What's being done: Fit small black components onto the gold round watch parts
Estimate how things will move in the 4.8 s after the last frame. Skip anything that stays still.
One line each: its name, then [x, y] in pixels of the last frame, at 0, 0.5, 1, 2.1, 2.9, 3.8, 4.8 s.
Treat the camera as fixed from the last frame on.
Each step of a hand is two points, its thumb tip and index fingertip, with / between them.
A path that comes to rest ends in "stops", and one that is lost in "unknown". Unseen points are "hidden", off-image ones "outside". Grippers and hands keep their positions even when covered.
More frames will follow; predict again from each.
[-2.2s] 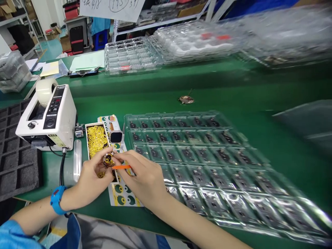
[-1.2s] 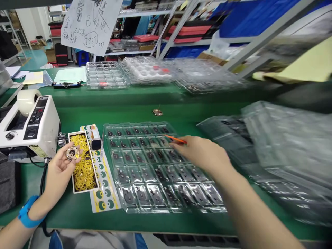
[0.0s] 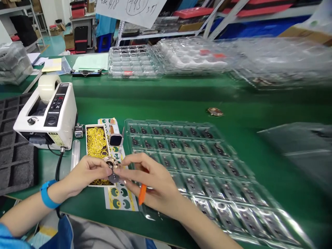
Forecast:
orange plastic stick: [142, 193] [143, 161] [139, 162] [127, 172] [135, 179] [133, 178] [137, 178]
small dark round component: [114, 178] [117, 165] [115, 165] hidden hidden hidden hidden
left hand: [117, 170]/[112, 179] [111, 173]/[118, 151] [112, 175]/[120, 152] [109, 165]/[114, 165] [120, 169]/[114, 161] [114, 172]/[113, 165] [117, 175]/[109, 175]
right hand: [128, 172]/[114, 175] [121, 163]/[123, 169] [121, 162]/[121, 168] [120, 164]/[121, 168] [117, 167]/[114, 167] [118, 167]/[113, 168] [117, 169]/[127, 191]

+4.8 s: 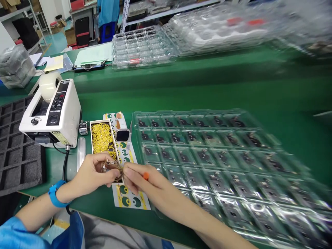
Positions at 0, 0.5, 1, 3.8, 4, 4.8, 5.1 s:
orange plastic stick: [146, 176] [141, 173] hidden hidden [154, 157] [152, 181] [153, 194]
gold round watch case: [113, 168] [116, 166] hidden hidden [250, 100] stops
gold round watch case: hidden outside outside outside [40, 179] [103, 155] [102, 153]
left hand: [123, 174]/[115, 173] [111, 171]/[121, 159] [43, 141]/[44, 149] outside [55, 155]/[61, 157] [105, 150]/[110, 141] [111, 155]/[107, 143]
right hand: [123, 167]/[135, 190] [123, 162]/[127, 179] unknown

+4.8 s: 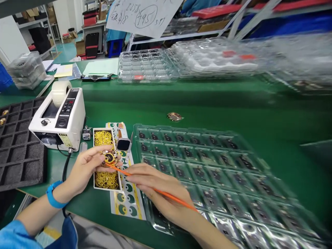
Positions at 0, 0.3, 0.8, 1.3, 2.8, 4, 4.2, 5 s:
orange plastic stick: [150, 187] [150, 200] [141, 191] [179, 187] [182, 187] [147, 176] [153, 188] [148, 165]
gold round watch case: [109, 157] [107, 156] [112, 160] [111, 166] [111, 151] [123, 169] [113, 163] [124, 167]
small dark round component: hidden hidden hidden hidden hidden [127, 179] [119, 172] [122, 168]
left hand: [108, 155]/[113, 147] [113, 160]/[110, 148] [121, 169]/[115, 151] [120, 169]/[113, 161] [103, 151]/[100, 141] [126, 180]/[123, 182] [120, 170]/[115, 176] [118, 175]/[126, 156]
right hand: [138, 183]/[123, 183] [136, 187]/[123, 185] [129, 178]/[118, 173] [163, 175]/[144, 168] [179, 185]/[169, 184] [130, 178]/[127, 163] [135, 171]/[124, 167] [128, 166]/[128, 172]

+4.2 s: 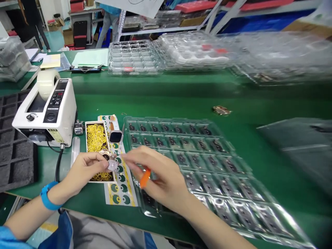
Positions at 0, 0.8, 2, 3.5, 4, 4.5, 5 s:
orange plastic stick: [146, 178] [139, 155] [128, 168] [134, 174] stops
gold round watch case: [106, 157] [115, 160] [109, 160] [109, 161] [107, 165] stops
left hand: [114, 163]/[109, 170] [111, 168]/[118, 148] [110, 162]/[112, 163] [116, 166]/[114, 157] [112, 168]/[116, 160] [111, 168]/[115, 161] [113, 166]/[112, 161]
right hand: [128, 163]/[117, 159] [121, 158]/[121, 164] [119, 161]/[120, 164] [118, 162]/[115, 161] [117, 166]/[115, 163] [119, 169]/[114, 164] [117, 164]/[116, 165]

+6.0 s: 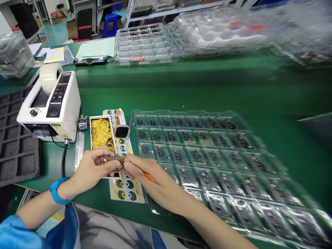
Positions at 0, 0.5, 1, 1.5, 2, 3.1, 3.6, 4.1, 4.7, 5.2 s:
orange plastic stick: [148, 177] [150, 167] [145, 188] [141, 158] [138, 158] hidden hidden [154, 142] [161, 170] [150, 176]
gold round watch case: [114, 161] [124, 150] [122, 158] [121, 166] [120, 165] hidden hidden [183, 96] stops
gold round watch case: hidden outside outside outside outside outside outside [42, 165] [106, 139] [109, 144]
left hand: [124, 162]/[114, 165] [94, 159]/[95, 145] [43, 132]/[43, 137] [114, 163]/[104, 174] [117, 163]/[109, 175] [61, 166]/[64, 154] outside [39, 162]/[34, 161] [108, 142]/[107, 131] [107, 145]/[113, 133]
right hand: [125, 160]/[135, 178] [126, 160]/[128, 165] [128, 167]/[127, 171] [130, 160]/[126, 171] [129, 162]/[126, 171] unknown

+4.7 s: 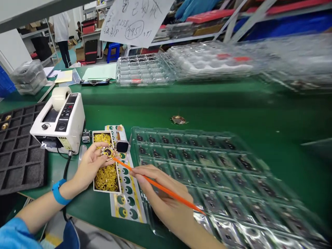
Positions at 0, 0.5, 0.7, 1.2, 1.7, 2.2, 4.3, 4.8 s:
orange plastic stick: [157, 185] [147, 190] [140, 201] [160, 173] [159, 165] [159, 159] [117, 177] [140, 179]
gold round watch case: [107, 152] [110, 157] [108, 157] [115, 165] [119, 179] [114, 178] hidden [118, 168]
left hand: [110, 155]/[109, 145] [108, 158]/[114, 148] [111, 160]/[113, 150] [121, 174]/[122, 156] [120, 186]/[129, 175] [118, 186]/[122, 179] unknown
right hand: [138, 174]/[131, 176] [134, 184]/[120, 180] [132, 191]/[116, 187] [139, 166]/[135, 164] [143, 164]/[141, 170] [155, 153]/[150, 162] [118, 170]/[118, 169] [130, 170]/[126, 171]

